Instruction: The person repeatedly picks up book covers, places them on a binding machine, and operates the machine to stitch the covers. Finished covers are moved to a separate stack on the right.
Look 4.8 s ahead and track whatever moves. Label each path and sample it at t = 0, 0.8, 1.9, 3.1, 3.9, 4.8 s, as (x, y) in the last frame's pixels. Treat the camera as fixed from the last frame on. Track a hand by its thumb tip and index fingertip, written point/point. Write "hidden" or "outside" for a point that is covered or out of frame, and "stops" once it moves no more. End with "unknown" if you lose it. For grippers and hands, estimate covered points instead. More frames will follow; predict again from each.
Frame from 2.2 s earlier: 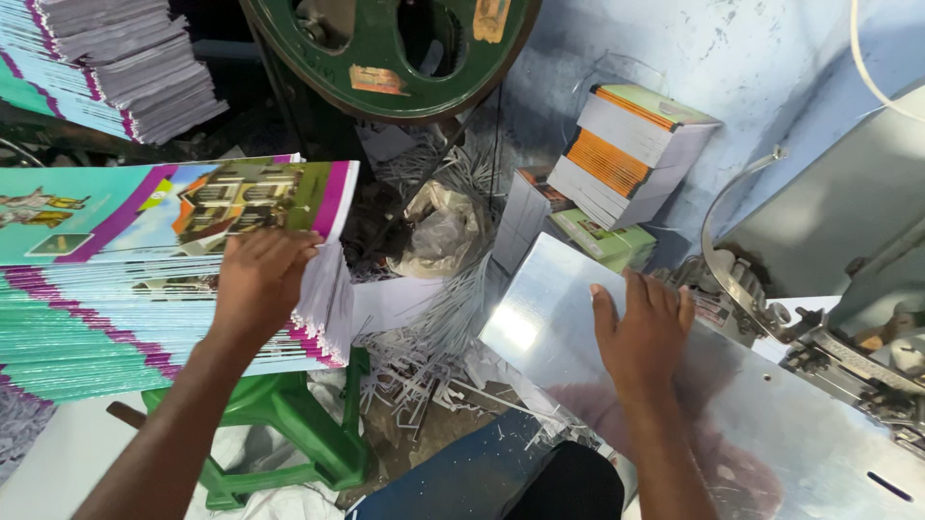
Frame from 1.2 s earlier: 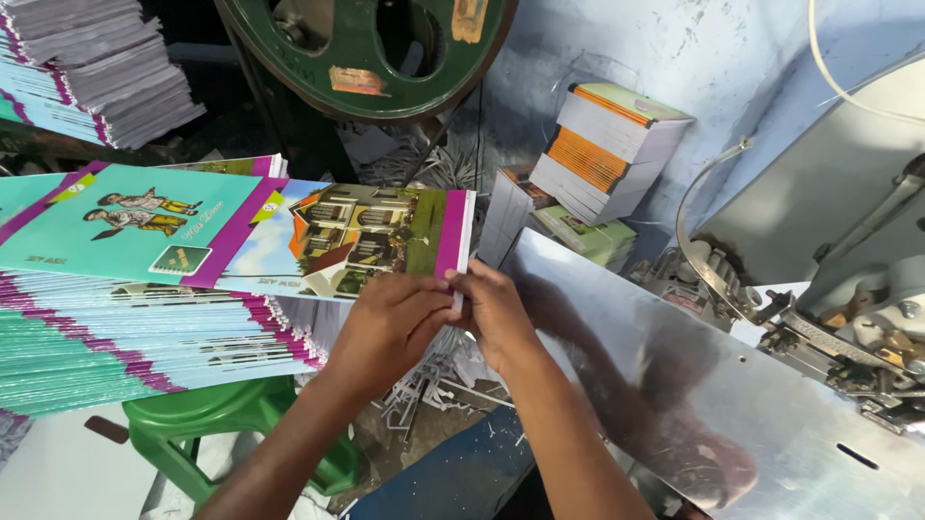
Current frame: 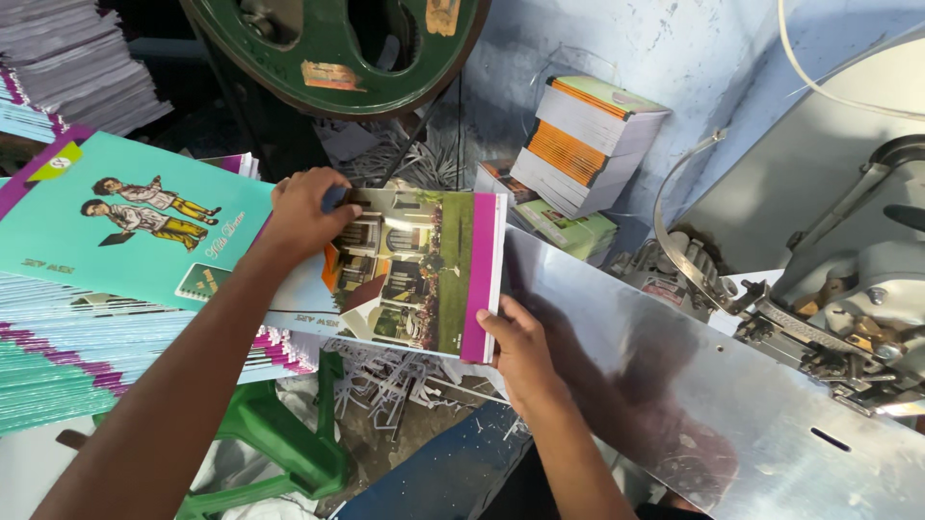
teal and purple book cover with pages: (252, 251) (288, 268) (406, 298) (478, 302) (455, 307) (414, 247)
left hand: (357, 211)/(345, 191) (392, 218)/(377, 196) (290, 180)/(243, 164) (277, 202)/(279, 179) (287, 183)/(283, 166) (243, 140)/(233, 121)
right hand: (482, 313)/(474, 298) (502, 332)/(496, 322) (613, 378)/(606, 361) (764, 443)/(717, 421) (721, 459)/(707, 433) (639, 342)/(627, 305)

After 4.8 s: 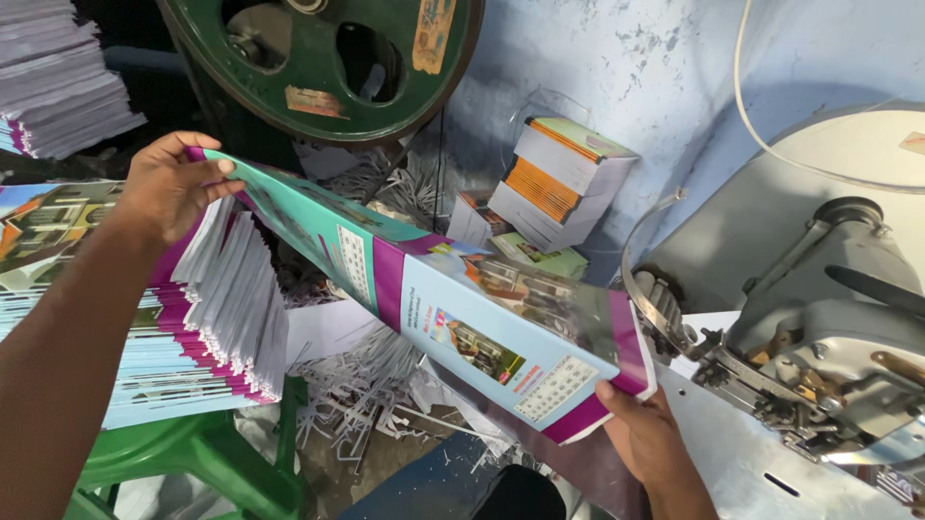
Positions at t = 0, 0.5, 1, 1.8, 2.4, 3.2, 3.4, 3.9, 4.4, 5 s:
teal and purple book cover with pages: (390, 280) (382, 256) (378, 248) (440, 305) (499, 338) (563, 374) (564, 375) (569, 379) (571, 378) (598, 394)
left hand: (222, 164)/(213, 145) (217, 153)/(209, 137) (222, 147)/(214, 133) (337, 189)/(339, 176) (405, 225)/(408, 214) (457, 250)/(459, 240) (458, 250)/(460, 239) (463, 252)/(465, 241) (463, 251)/(464, 240) (482, 266)/(478, 247)
right hand: (607, 384)/(596, 346) (578, 339)/(573, 308) (562, 315)/(561, 280) (607, 377)/(610, 395) (674, 420)/(702, 463) (762, 467)/(819, 429) (765, 474)/(820, 435) (771, 478)/(824, 439) (773, 475)/(831, 437) (774, 465)/(819, 430)

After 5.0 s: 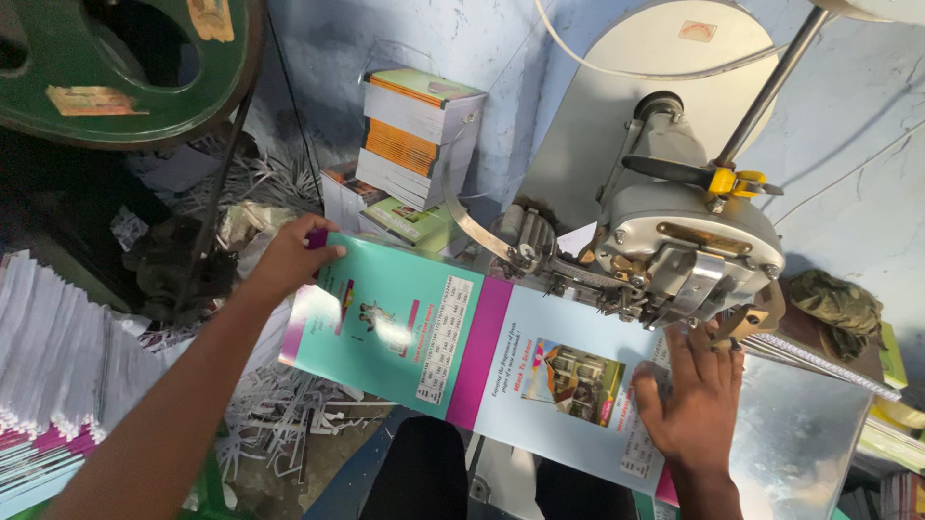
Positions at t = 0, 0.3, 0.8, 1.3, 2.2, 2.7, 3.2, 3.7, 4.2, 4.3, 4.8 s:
teal and purple book cover with pages: (480, 352) (499, 357) (523, 366) (533, 367) (578, 383) (585, 382) (601, 386) (643, 402) (664, 410) (665, 411) (683, 422)
left hand: (343, 253)/(336, 234) (361, 259)/(349, 231) (383, 265)/(373, 237) (388, 269)/(378, 240) (429, 283)/(424, 252) (434, 281)/(423, 249) (438, 299)/(429, 270) (472, 317)/(470, 289) (490, 324)/(487, 294) (489, 324)/(487, 294) (504, 330)/(505, 299)
right hand: (642, 372)/(673, 328) (665, 375)/(693, 332) (700, 375)/(724, 349) (713, 374)/(734, 357) (687, 366)/(698, 330) (695, 364)/(706, 328) (705, 356)/(726, 346) (662, 363)/(677, 322) (683, 369)/(696, 330) (685, 370)/(697, 328) (668, 368)/(689, 327)

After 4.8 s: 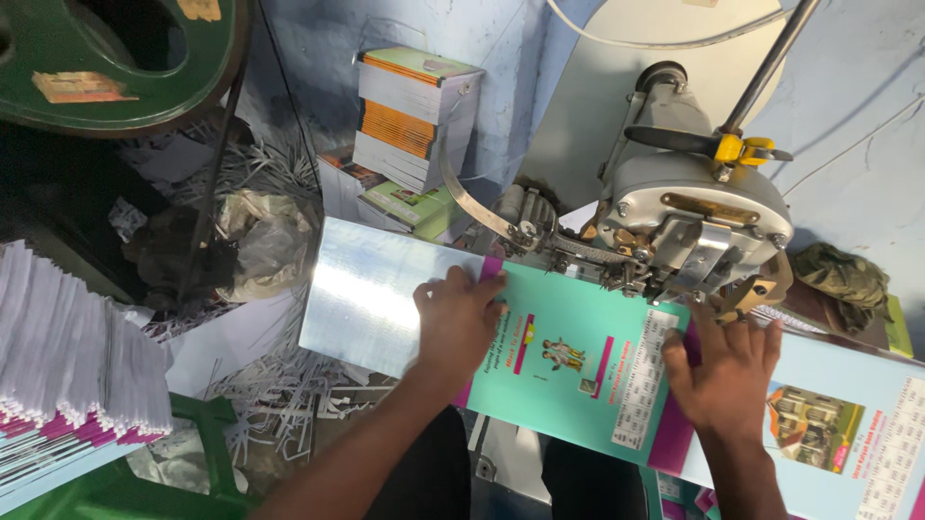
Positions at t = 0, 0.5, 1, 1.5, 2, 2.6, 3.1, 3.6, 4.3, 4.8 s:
teal and purple book cover with pages: (685, 397) (731, 407) (746, 410) (764, 410) (803, 415) (833, 415) (839, 415) (845, 423) (876, 441) (903, 468)
left hand: (502, 309)/(502, 278) (541, 324)/(546, 289) (552, 328)/(557, 292) (562, 331)/(568, 295) (586, 343)/(593, 302) (597, 370)/(608, 310) (603, 371)/(612, 311) (603, 370)/(613, 313) (646, 367)/(662, 317) (673, 364)/(701, 325)
right hand: (670, 343)/(692, 301) (679, 347)/(705, 309) (694, 349)/(718, 318) (682, 341)/(702, 308) (674, 341)/(686, 303) (699, 349)/(712, 307) (705, 349)/(720, 318) (709, 347)/(721, 315) (817, 413)/(802, 326) (878, 445)/(867, 397)

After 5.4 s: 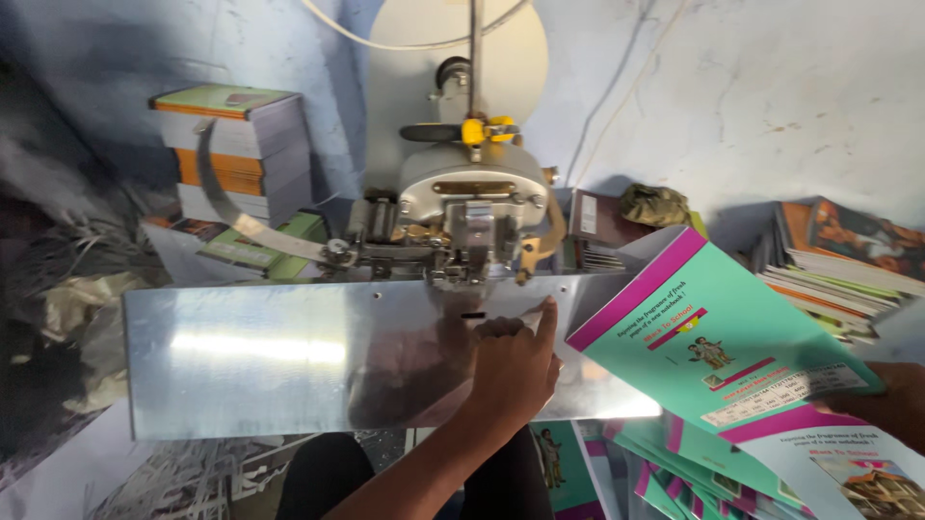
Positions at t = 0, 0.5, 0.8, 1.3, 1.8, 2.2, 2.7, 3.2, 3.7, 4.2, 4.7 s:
teal and purple book cover with pages: (788, 419) outside outside (819, 472) (835, 469) (834, 471) (834, 471) (834, 471) (834, 471) hidden hidden
left hand: (559, 363)/(550, 302) (655, 409)/(664, 342) (644, 409)/(664, 352) (647, 411)/(665, 359) (647, 410)/(667, 357) (608, 371)/(610, 357) (504, 359)/(504, 357) (393, 375)/(390, 349) (299, 383)/(293, 375) (213, 411)/(203, 387) (7, 499)/outside
right hand: (814, 402)/(815, 392) outside outside (826, 505)/(819, 470) (824, 446)/(835, 416) (735, 370)/(761, 338) (573, 353)/(595, 307) (448, 356)/(445, 322) (323, 348)/(301, 312) (282, 333)/(258, 291) (279, 334)/(259, 297)

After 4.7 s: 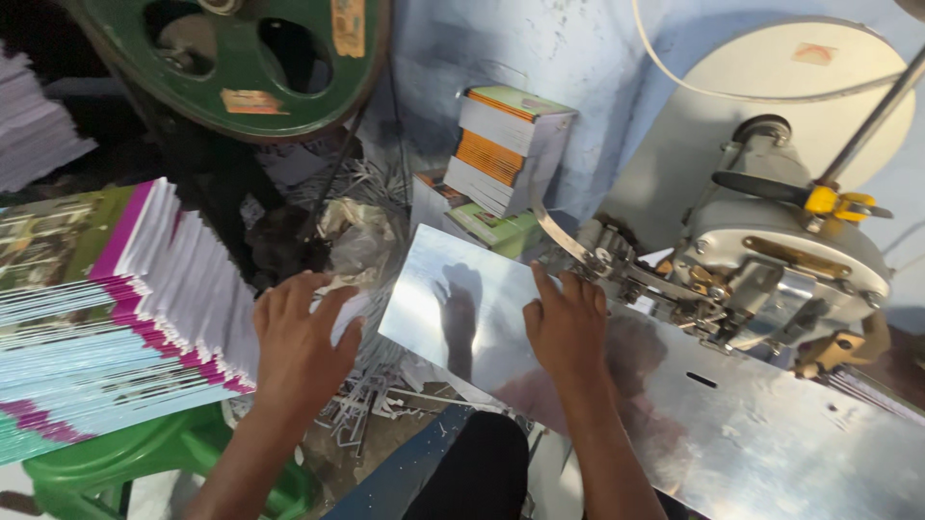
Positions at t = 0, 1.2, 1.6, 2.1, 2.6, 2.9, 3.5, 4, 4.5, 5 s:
teal and purple book cover with pages: (22, 248) (22, 248) outside outside outside outside outside (64, 283) (132, 281) (126, 289)
left hand: (358, 323)/(351, 289) (179, 315)/(130, 272) (131, 306)/(126, 266) (112, 292)/(114, 269) (125, 284)/(125, 279) (187, 290)/(183, 281) (303, 313)/(299, 295) (323, 309)/(313, 301) (289, 227)/(280, 206) (272, 232)/(264, 219)
right hand: (535, 301)/(536, 264) (535, 307)/(537, 272) (536, 308)/(540, 274) (536, 310)/(540, 274) (535, 309)/(545, 275) (475, 301)/(484, 272) (336, 263)/(321, 278) (369, 294)/(363, 272) (413, 308)/(409, 280) (410, 315)/(420, 280)

